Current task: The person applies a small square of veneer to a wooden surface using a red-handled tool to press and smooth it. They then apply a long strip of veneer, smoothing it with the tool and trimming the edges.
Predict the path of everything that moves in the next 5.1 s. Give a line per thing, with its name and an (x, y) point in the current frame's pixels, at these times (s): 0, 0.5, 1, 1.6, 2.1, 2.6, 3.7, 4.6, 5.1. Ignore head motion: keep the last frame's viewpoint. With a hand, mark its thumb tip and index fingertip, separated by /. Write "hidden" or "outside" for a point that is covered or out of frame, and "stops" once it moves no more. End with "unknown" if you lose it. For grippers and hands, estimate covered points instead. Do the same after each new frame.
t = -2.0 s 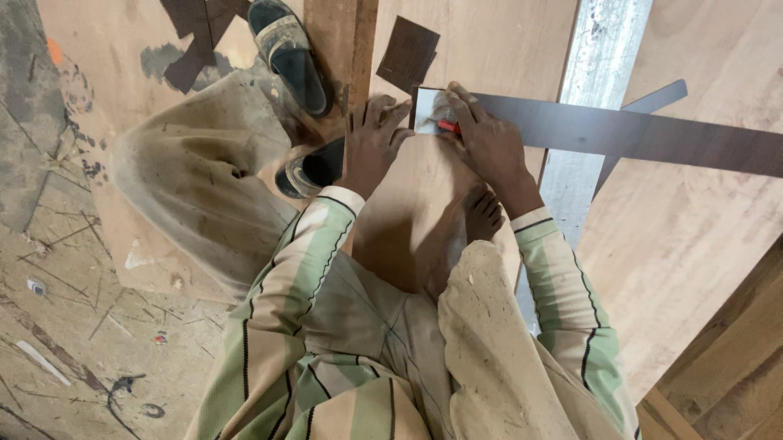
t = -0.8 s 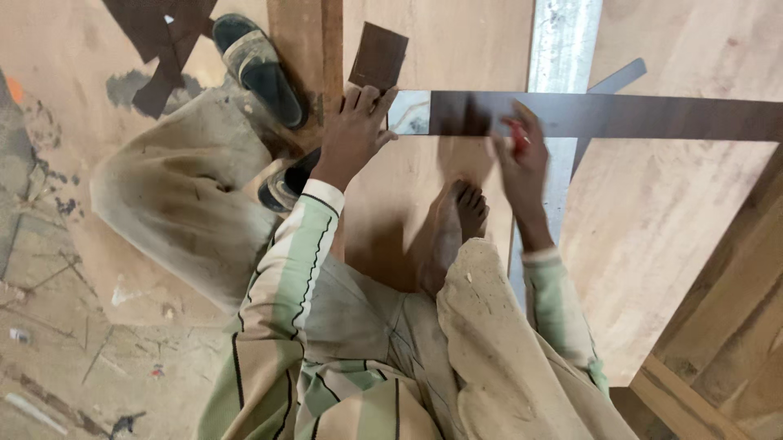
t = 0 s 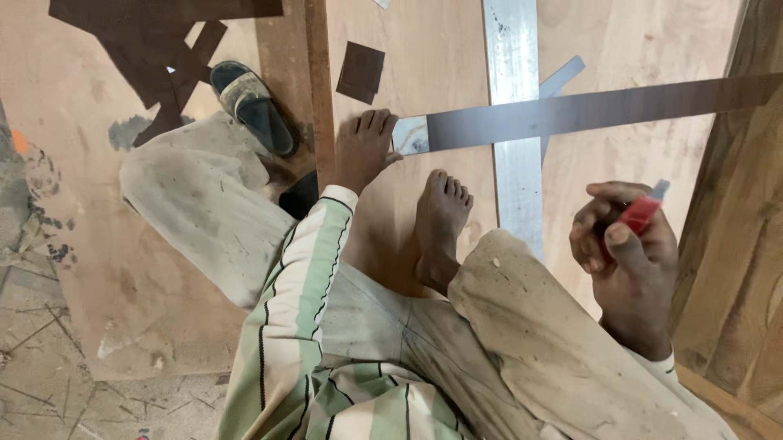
red utility knife: (639, 214) (595, 184) (468, 161) (514, 159) (496, 163) (494, 152) (452, 160) (454, 167) (458, 169)
small marble-patterned square: (410, 136) (412, 138) (413, 146) (416, 140) (416, 133) (416, 140) (419, 159) (421, 165) (424, 168)
left hand: (400, 159)/(392, 119) (403, 163)/(396, 119) (403, 171)/(397, 126) (404, 162)/(401, 122) (405, 154)/(400, 117) (399, 159)/(397, 122) (400, 178)/(389, 139) (402, 177)/(390, 147) (406, 179)/(393, 152)
right hand: (620, 225)/(601, 200) (549, 184)/(550, 174) (464, 168)/(460, 161) (498, 165)/(493, 157) (483, 169)/(473, 155) (486, 159)/(485, 149) (442, 157)/(450, 152) (444, 162)/(453, 155) (453, 168)/(456, 159)

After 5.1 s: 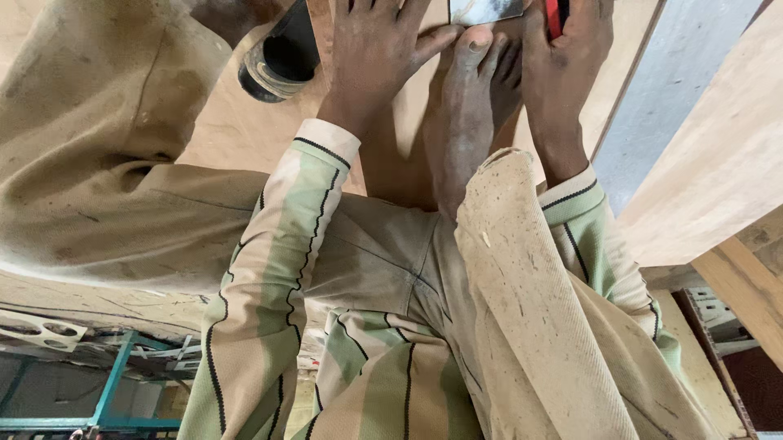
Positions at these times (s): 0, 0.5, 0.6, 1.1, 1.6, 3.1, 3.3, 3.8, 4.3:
red utility knife: (553, 17) (551, 21) (550, 19) (544, 12) outside outside outside outside outside
small marble-patterned square: (486, 11) (486, 12) (486, 11) (482, 3) outside outside outside outside outside
left hand: (449, 33)/outside (449, 31)/outside (450, 33)/outside (443, 34)/outside (439, 28)/outside outside outside outside outside
right hand: (543, 13)/outside (541, 13)/(551, 2) (538, 10)/outside outside outside outside outside (505, 14)/(519, 23) outside/(509, 1)

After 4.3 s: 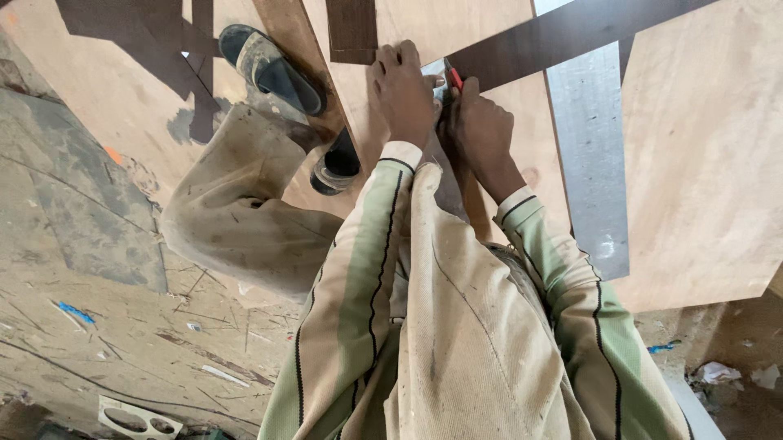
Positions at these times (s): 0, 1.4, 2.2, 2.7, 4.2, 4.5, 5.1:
red utility knife: (455, 78) (471, 106) (469, 80) (464, 67) (493, 77) (496, 91) (492, 99)
left hand: (433, 82)/(410, 54) (438, 54)/(420, 46) (441, 80)/(430, 65) (439, 74)/(432, 60) unknown
right hand: (455, 91)/(469, 96) (471, 126)/(486, 127) (470, 97)/(482, 95) (463, 87)/(478, 86) (481, 105)/(498, 90) (494, 115)/(510, 102) (489, 114)/(502, 99)

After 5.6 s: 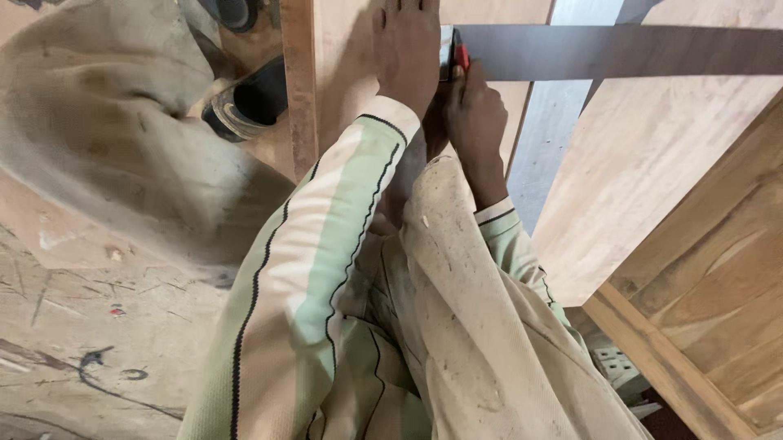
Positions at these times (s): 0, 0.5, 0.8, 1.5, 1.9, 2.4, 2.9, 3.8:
red utility knife: (461, 55) (485, 71) (488, 85) (487, 88) (468, 95) (475, 58) (457, 42) (458, 40)
small marble-patterned square: (445, 51) (432, 62) (432, 62) (417, 72) (429, 61) (400, 49) hidden hidden
left hand: (425, 22)/outside (415, 63)/(408, 35) (369, 62)/(363, 27) (380, 72)/(383, 15) (417, 101)/(411, 39) (409, 91)/(414, 41) (417, 69)/(430, 27) (425, 73)/(434, 31)
right hand: (459, 71)/(468, 73) (478, 82)/(472, 87) (478, 90)/(476, 87) (483, 99)/(488, 82) (469, 109)/(479, 84) (471, 82)/(488, 46) (453, 59)/(468, 22) (456, 61)/(469, 27)

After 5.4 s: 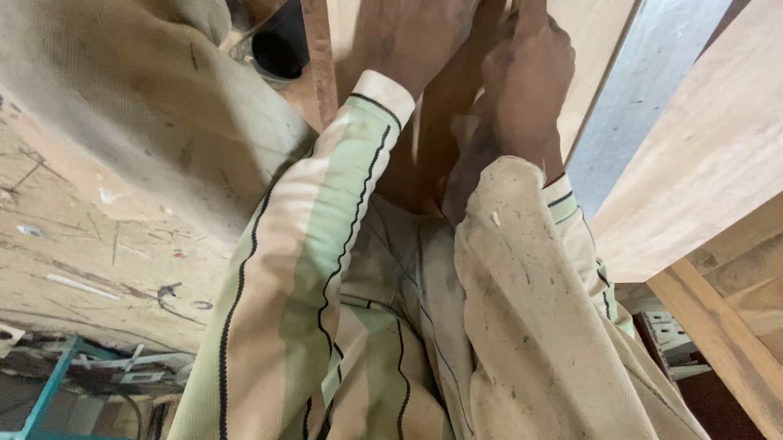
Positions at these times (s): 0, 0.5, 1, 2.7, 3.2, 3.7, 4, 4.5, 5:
red utility knife: hidden hidden (531, 7) hidden hidden (550, 10) (590, 29) (585, 51) (571, 85)
long dark veneer strip: outside outside outside outside outside outside outside outside (603, 31)
right hand: (515, 42)/outside (507, 66)/(514, 18) (517, 29)/outside (534, 8)/(534, 12) (517, 41)/(521, 30) (537, 31)/outside (572, 27)/(575, 9) (573, 34)/(562, 37) (530, 74)/(525, 96)

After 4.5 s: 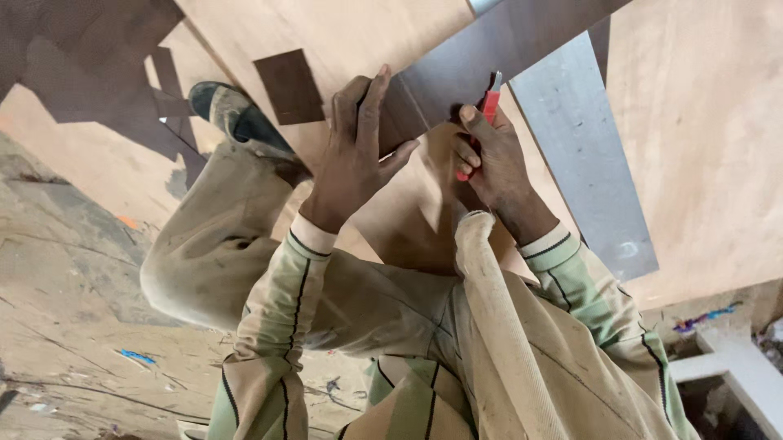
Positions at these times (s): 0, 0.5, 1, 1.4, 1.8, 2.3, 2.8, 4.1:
red utility knife: (487, 112) (486, 141) (484, 142) (468, 131) (470, 122) (468, 105) (460, 94) (402, 103)
long dark veneer strip: (520, 34) (465, 111) (469, 112) (481, 99) (468, 80) (528, 12) outside (495, 10)
small dark veneer piece: hidden hidden hidden (378, 158) (343, 140) (283, 80) (253, 78) (253, 78)
left hand: (414, 148)/(379, 72) (377, 157)/(369, 140) (383, 157)/(372, 147) (396, 128)/(381, 125) (351, 113)/(349, 100) (296, 59)/(265, 46) (363, 145)/(336, 108) (371, 153)/(316, 112)
right hand: (467, 110)/(466, 112) (448, 150)/(460, 161) (444, 149)/(459, 152) (438, 132)/(453, 135) (439, 126)/(450, 124) (437, 111)/(448, 113) (433, 99)/(439, 107) (391, 111)/(396, 95)

